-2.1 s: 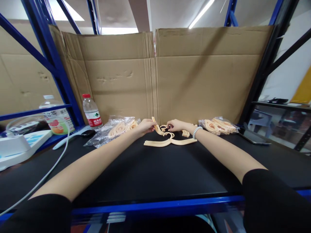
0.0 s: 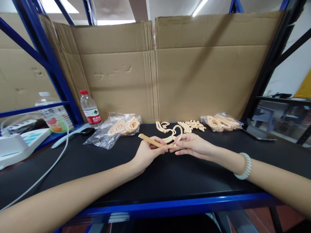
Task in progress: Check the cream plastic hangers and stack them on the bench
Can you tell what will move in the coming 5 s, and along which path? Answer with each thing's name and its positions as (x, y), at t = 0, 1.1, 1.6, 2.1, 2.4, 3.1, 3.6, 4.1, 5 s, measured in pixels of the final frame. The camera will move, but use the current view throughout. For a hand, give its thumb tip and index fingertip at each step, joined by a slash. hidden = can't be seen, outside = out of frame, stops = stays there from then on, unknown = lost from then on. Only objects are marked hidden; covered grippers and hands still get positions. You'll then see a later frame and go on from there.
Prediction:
cream plastic hanger arm: (155, 142) (157, 144) (156, 139) (155, 139) (154, 139) (152, 138) (151, 137) (151, 140) (152, 141)
cream plastic hanger hook: (179, 129) (178, 133) (177, 131) (165, 133) (166, 132) (164, 131) (162, 130) (163, 133) (161, 139)
cream plastic hanger arm: hidden hidden hidden hidden (186, 128) (182, 125) (167, 123) (183, 127) (176, 134)
right hand: (175, 143)/(176, 144) (172, 148)/(176, 147) (172, 143)/(174, 145) (179, 127)/(179, 128) (185, 130)/(183, 129) (187, 115)/(184, 116) (179, 130)/(179, 128) (173, 140)/(172, 139) (173, 148)/(171, 142)

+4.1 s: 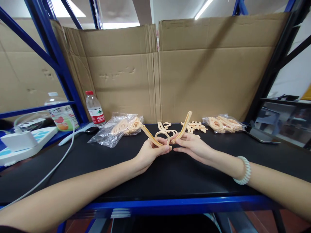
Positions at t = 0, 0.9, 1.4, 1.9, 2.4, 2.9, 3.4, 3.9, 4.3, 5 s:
cream plastic hanger arm: (153, 139) (154, 140) (154, 142) (150, 142) (149, 141) (151, 135) (152, 137) (161, 147) (161, 142) (163, 141)
cream plastic hanger hook: (164, 133) (163, 138) (163, 140) (160, 138) (158, 137) (160, 127) (163, 125) (170, 131) (172, 131) (172, 131)
cream plastic hanger arm: (184, 127) (177, 134) (177, 134) (172, 134) (172, 132) (186, 132) (186, 135) (188, 144) (188, 143) (186, 141)
left hand: (172, 148)/(168, 146) (172, 152)/(168, 148) (172, 153)/(169, 150) (170, 150)/(165, 149) (170, 150)/(164, 149) (169, 141)/(164, 141) (157, 131)/(152, 132) (160, 147)/(159, 147) (158, 144)/(162, 141) (158, 141)/(164, 139)
right hand: (175, 140)/(173, 139) (174, 148)/(172, 142) (173, 148)/(172, 145) (171, 148)/(171, 147) (170, 148)/(171, 146) (170, 145)/(175, 140) (194, 135)/(195, 131) (196, 145)/(199, 142) (193, 138)/(186, 136) (181, 141)/(180, 143)

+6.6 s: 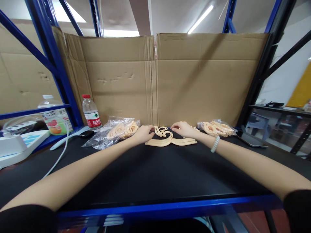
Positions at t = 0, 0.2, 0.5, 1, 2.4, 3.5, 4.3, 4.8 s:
cream plastic hanger arm: (157, 132) (157, 131) (156, 130) (157, 131) (151, 137) (154, 146) (153, 145) (153, 143)
cream plastic hanger hook: (163, 129) (163, 129) (162, 128) (166, 118) (176, 126) (171, 134) stops
left hand: (153, 133)/(156, 130) (157, 131)/(155, 129) (157, 128)/(153, 126) (157, 130)/(153, 125) (161, 138)/(152, 137) (167, 153)/(162, 150) stops
right hand: (173, 129)/(170, 131) (168, 128)/(164, 128) (165, 130)/(162, 131) (167, 117)/(167, 119) (174, 141)/(176, 140) (170, 148)/(171, 149) stops

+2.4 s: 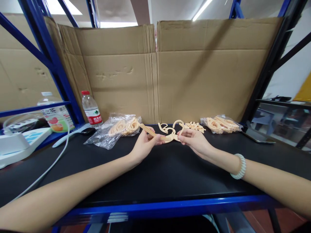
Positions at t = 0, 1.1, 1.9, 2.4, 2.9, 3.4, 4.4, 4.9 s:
cream plastic hanger arm: (153, 133) (156, 143) (155, 142) (155, 140) (155, 140) (155, 141) (159, 138) (157, 137)
cream plastic hanger hook: (179, 122) (174, 130) (174, 131) (174, 130) (174, 130) (175, 129) (171, 132) (167, 131)
left hand: (163, 135)/(154, 133) (169, 150)/(165, 146) (171, 151)/(163, 147) (171, 150)/(164, 145) (171, 150)/(164, 145) (171, 150)/(164, 146) (173, 149)/(167, 146) (171, 147)/(167, 147)
right hand: (176, 138)/(179, 136) (173, 145)/(173, 145) (172, 147)/(174, 147) (173, 146)/(174, 147) (174, 146)/(175, 146) (172, 146)/(174, 146) (170, 147)/(172, 147) (186, 128)/(184, 130)

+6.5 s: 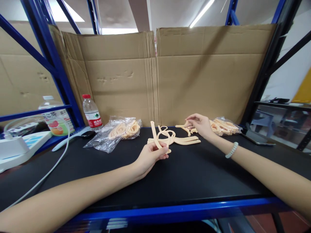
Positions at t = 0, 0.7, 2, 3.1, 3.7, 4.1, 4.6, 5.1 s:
cream plastic hanger arm: (156, 140) (156, 140) (153, 142) (152, 140) (149, 136) (160, 141) stops
cream plastic hanger hook: (166, 134) (165, 133) (163, 140) (161, 137) (156, 127) (170, 129) (177, 127) (171, 132)
cream plastic hanger arm: (184, 127) (170, 129) (177, 134) (170, 137) (179, 138) (188, 139) (188, 144) (187, 142)
left hand: (171, 149)/(166, 148) (170, 148)/(167, 147) (171, 154)/(166, 151) (170, 153)/(165, 151) (161, 140)/(157, 140) (157, 140)/(154, 140) (155, 145)/(154, 148) (154, 145)/(154, 146)
right hand: (188, 120)/(187, 120) (179, 133)/(181, 130) (172, 152)/(170, 144) (168, 155)/(170, 150) (181, 138)/(183, 134) (194, 142)/(196, 139) (194, 145)/(195, 146) (195, 143)/(194, 144)

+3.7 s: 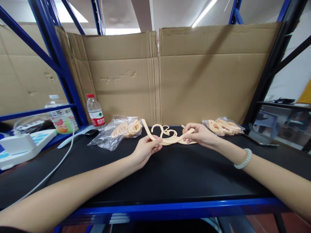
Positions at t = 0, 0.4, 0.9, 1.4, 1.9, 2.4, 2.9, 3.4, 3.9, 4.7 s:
cream plastic hanger arm: (151, 135) (162, 140) (163, 143) (163, 142) stops
cream plastic hanger hook: (158, 126) (172, 129) (179, 126) (173, 131) stops
cream plastic hanger arm: (181, 137) (190, 139) (189, 144) (189, 141) stops
left hand: (163, 139)/(160, 139) (159, 139)/(156, 138) (157, 144)/(156, 146) (156, 144)/(156, 145) (157, 144)/(158, 145) (157, 144)/(160, 146) (157, 145)/(161, 146) (157, 145)/(161, 146) (158, 129)/(159, 128) (159, 128)/(156, 126)
right hand: (183, 138)/(185, 134) (196, 142)/(198, 139) (196, 144)/(196, 145) (197, 143)/(196, 144) (197, 144)/(196, 144) (195, 143)/(196, 144) (195, 141)/(195, 143) (194, 141)/(195, 144) (181, 124)/(180, 126) (168, 127)/(166, 127)

